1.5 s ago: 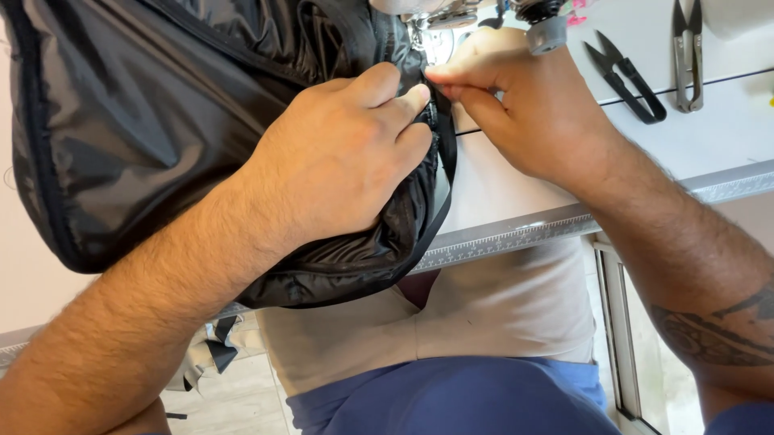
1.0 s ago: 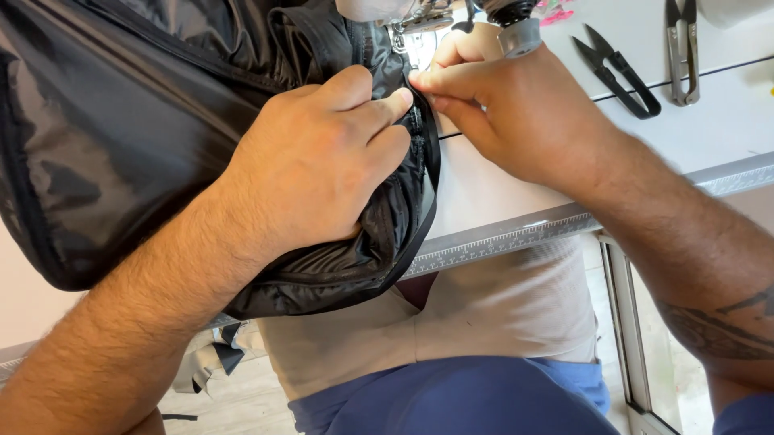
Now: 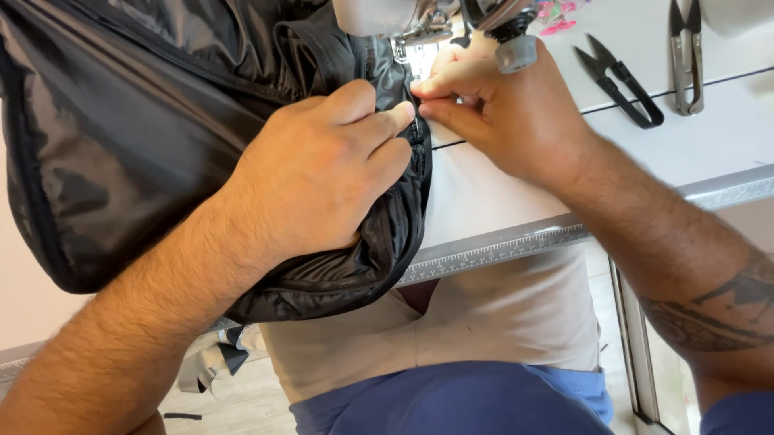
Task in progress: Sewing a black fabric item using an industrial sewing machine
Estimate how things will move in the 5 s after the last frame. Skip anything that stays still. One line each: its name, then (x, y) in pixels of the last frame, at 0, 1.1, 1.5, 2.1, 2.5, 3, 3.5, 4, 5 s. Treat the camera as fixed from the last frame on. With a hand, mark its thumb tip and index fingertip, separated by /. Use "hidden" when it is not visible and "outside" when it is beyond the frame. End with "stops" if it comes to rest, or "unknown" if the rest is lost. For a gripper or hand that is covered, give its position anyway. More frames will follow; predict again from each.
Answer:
black nylon bag: (200, 139) (194, 124) (188, 125) (196, 137) (190, 128) (184, 122) (182, 123) (187, 84) (188, 109)
black binding tape: (422, 211) (428, 196) (426, 200) (429, 194) (430, 185) (425, 194) (423, 191) (428, 181) (418, 214)
left hand: (368, 163)/(366, 173) (364, 173)/(379, 145) (378, 144)/(375, 134) (383, 148)/(387, 115) (383, 142)/(384, 121) (377, 136)/(376, 121) (375, 132)/(377, 110) (379, 109)/(373, 139) (364, 127)/(375, 137)
right hand: (417, 105)/(418, 96) (442, 108)/(417, 88) (456, 120)/(408, 95) (448, 114)/(409, 94) (453, 113)/(412, 88) (454, 115)/(409, 96) (450, 111)/(405, 92) (451, 107)/(447, 106) (444, 150)/(428, 142)

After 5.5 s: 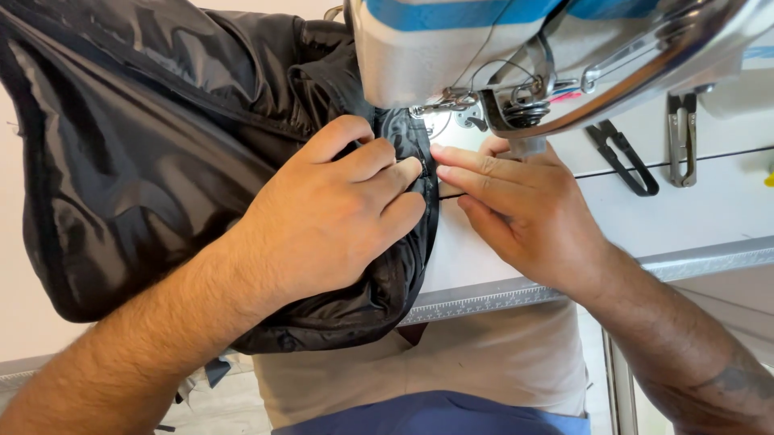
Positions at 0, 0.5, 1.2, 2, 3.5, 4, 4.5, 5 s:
black nylon bag: (206, 157) (205, 155) (209, 163) (224, 144) (207, 153) (210, 151) (216, 151) (221, 155)
black binding tape: (426, 254) (427, 248) (421, 270) (410, 294) (420, 307) (425, 307) stops
left hand: (399, 195)/(393, 204) (398, 191)/(394, 200) (391, 184)/(384, 201) (383, 179)/(382, 187) (404, 189)/(393, 200) (407, 191)/(398, 198) (407, 194)/(407, 186) (407, 193)/(404, 192)
right hand: (468, 189)/(441, 175) (458, 184)/(426, 167) (458, 183)/(424, 161) (462, 196)/(438, 183) (471, 195)/(440, 188) (482, 194)/(437, 182) (482, 199)/(437, 184) (470, 205)/(436, 185)

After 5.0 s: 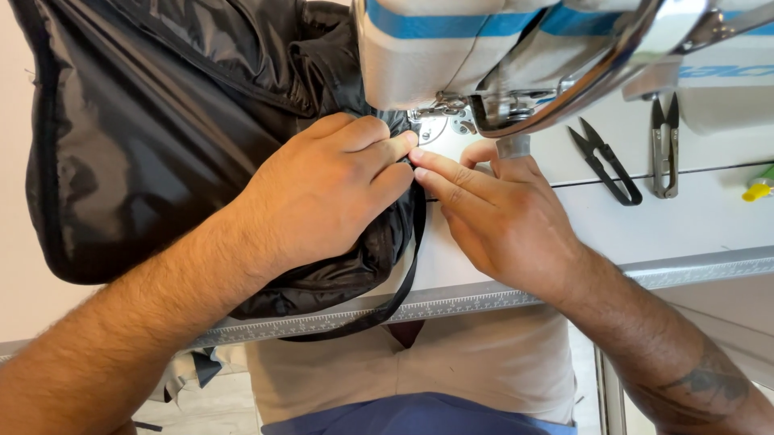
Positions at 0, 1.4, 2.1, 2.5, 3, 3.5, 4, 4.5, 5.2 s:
black nylon bag: (212, 133) (201, 138) (207, 115) (195, 122) (215, 130) (218, 128) (217, 129) (208, 135) (216, 132)
black binding tape: (406, 280) (389, 281) (406, 271) (404, 276) (410, 279) (401, 278) stops
left hand: (390, 178)/(387, 177) (369, 157)/(369, 164) (390, 182)/(374, 202) (337, 144)/(349, 174) (380, 173)/(375, 193) (385, 179)/(379, 196) (393, 176)/(388, 186) (387, 182)/(390, 184) (384, 183)/(388, 189)
right hand: (451, 192)/(418, 171) (443, 174)/(407, 151) (427, 198)/(431, 205) (421, 229)/(425, 227) (420, 235)/(420, 242) (411, 248)/(412, 244) (461, 181)/(431, 180) (453, 186)/(419, 175) (455, 189)/(423, 181)

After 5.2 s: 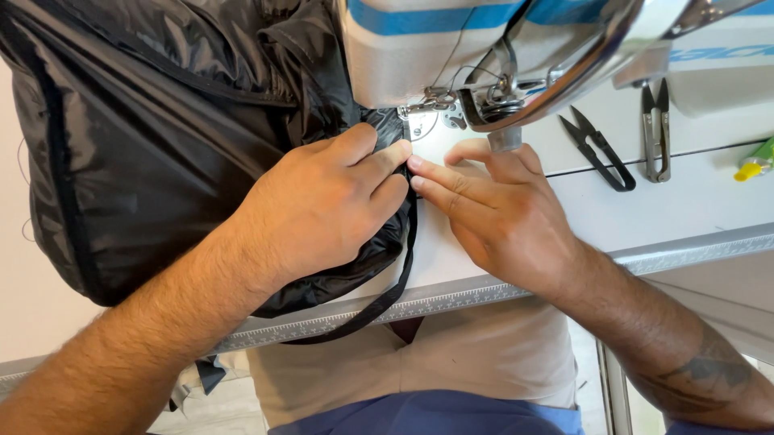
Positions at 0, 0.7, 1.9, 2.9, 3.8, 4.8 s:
black nylon bag: (206, 139) (212, 155) (202, 131) (198, 146) (199, 141) (202, 137)
left hand: (379, 182)/(383, 188) (389, 181)/(388, 188) (365, 243)/(381, 208) (361, 207)/(387, 174) (352, 207)/(366, 196) (346, 199)/(355, 197)
right hand: (450, 184)/(417, 179) (446, 186)/(413, 175) (444, 191)/(412, 165) (440, 178)/(429, 186) (413, 213)/(418, 213) (446, 173)/(414, 163)

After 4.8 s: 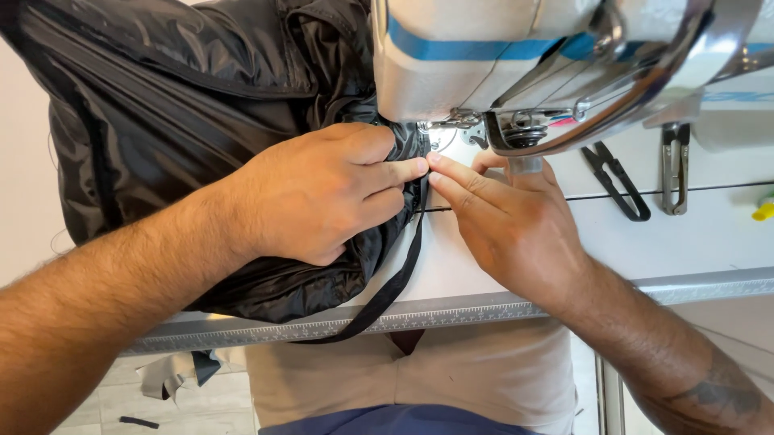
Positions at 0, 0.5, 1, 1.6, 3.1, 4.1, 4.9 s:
black binding tape: (399, 278) (394, 278) (396, 279) (388, 275) (380, 283) (420, 281) (400, 285)
left hand: (358, 205)/(368, 203) (366, 205)/(369, 199) (368, 203)/(363, 199) (366, 199)/(375, 188) (389, 224)/(399, 217) (373, 205)/(384, 193) (366, 205)/(390, 188)
right hand: (460, 186)/(429, 175) (457, 187)/(421, 160) (463, 190)/(422, 156) (485, 168)/(463, 162) (431, 211)/(436, 222) (428, 281)/(422, 255) (435, 247)/(418, 223)

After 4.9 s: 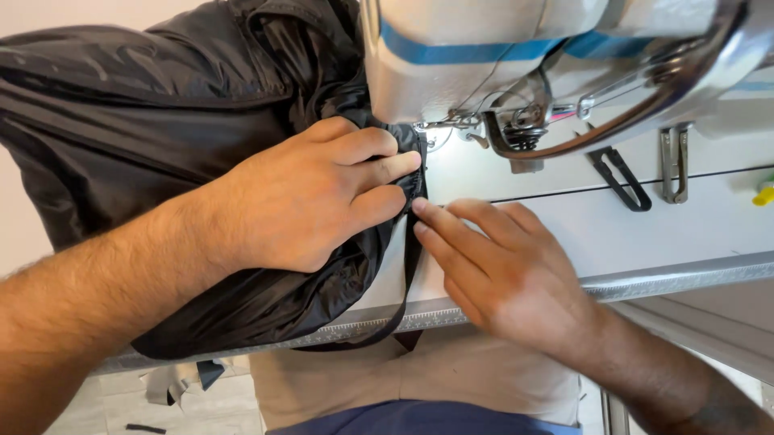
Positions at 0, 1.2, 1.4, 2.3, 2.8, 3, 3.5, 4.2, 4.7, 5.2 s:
black nylon bag: (212, 151) (214, 147) (213, 148) (202, 162) (213, 154) (209, 143) (191, 130) (209, 160) stops
black binding tape: (405, 292) (406, 288) (407, 290) (396, 291) (397, 293) (394, 295) (392, 280) (390, 313) (393, 299) (397, 298)
left hand: (366, 212)/(390, 193) (371, 203)/(371, 202) (374, 206)/(370, 195) (368, 194)/(377, 176) (386, 205)/(411, 210) (384, 247)/(399, 218) (345, 202)/(367, 193) (367, 237)/(380, 210) (364, 221)/(363, 212) (364, 224)/(382, 197)
right hand: (438, 253)/(420, 229) (470, 190)/(416, 170) (468, 192)/(418, 176) (461, 179)/(415, 161) (462, 179)/(419, 155) (479, 183)/(418, 158) (426, 222)/(415, 214) (401, 327)/(385, 302) (463, 193)/(416, 177) (468, 198)/(416, 183)

